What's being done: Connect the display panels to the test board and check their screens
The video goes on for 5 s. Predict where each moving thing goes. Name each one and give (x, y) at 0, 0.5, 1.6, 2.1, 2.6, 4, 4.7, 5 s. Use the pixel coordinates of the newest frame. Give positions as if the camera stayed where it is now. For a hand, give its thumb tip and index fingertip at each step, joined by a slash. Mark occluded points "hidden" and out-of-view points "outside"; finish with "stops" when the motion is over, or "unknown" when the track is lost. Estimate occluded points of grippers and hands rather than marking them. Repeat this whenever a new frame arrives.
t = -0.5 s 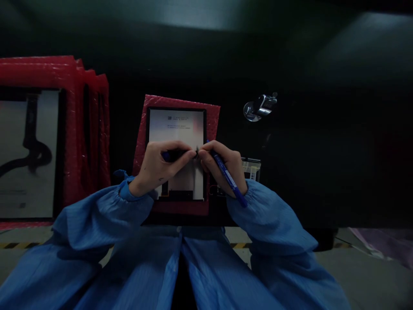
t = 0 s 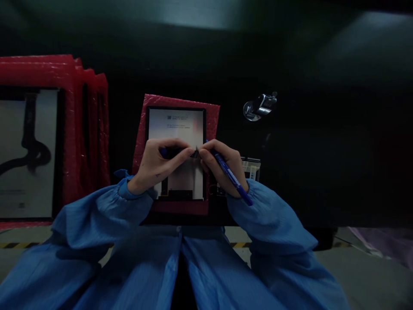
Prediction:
black-framed display panel: (176, 154) (176, 154) (174, 157) (229, 158) (167, 126) (182, 141) (188, 151) (190, 157)
blue marker pen: (231, 176) (231, 176) (188, 204) (228, 248) (280, 236) (224, 168) (273, 125) (256, 145)
blue pen cap: (164, 152) (167, 154) (117, 204) (145, 198) hidden hidden hidden hidden
left hand: (194, 149)/(193, 152) (196, 152)/(195, 155) (140, 197)/(143, 194) (182, 198)/(185, 197) (124, 106)/(148, 117) (144, 126)/(158, 126) (152, 135)/(158, 143) (159, 139)/(167, 145)
right hand: (198, 150)/(199, 158) (196, 151)/(198, 158) (173, 199)/(172, 178) (202, 198)/(210, 175) (271, 196)/(243, 172) (200, 159)/(208, 144) (256, 90)/(252, 99) (236, 120)/(236, 134)

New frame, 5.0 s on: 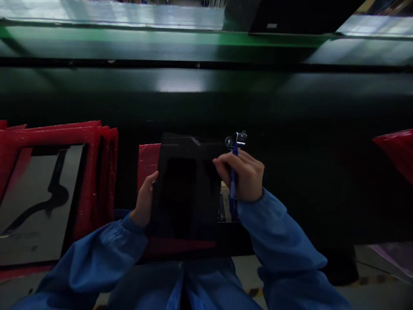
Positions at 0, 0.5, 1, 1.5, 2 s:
black-framed display panel: (187, 187) (188, 184) (187, 184) (192, 194) (193, 195)
blue marker pen: (234, 175) (244, 221) (252, 229) (226, 156) (229, 167)
clear protective film: (188, 183) (178, 194) (178, 201) (190, 193) (185, 162)
left hand: (160, 173)/(166, 179) (159, 174)/(163, 176) (157, 173)/(166, 177) (171, 177)/(180, 185) (167, 177)/(179, 182)
right hand: (215, 157)/(218, 167) (210, 220)/(218, 225) (223, 231)/(230, 238) (194, 139)/(205, 156) (206, 170)/(220, 125)

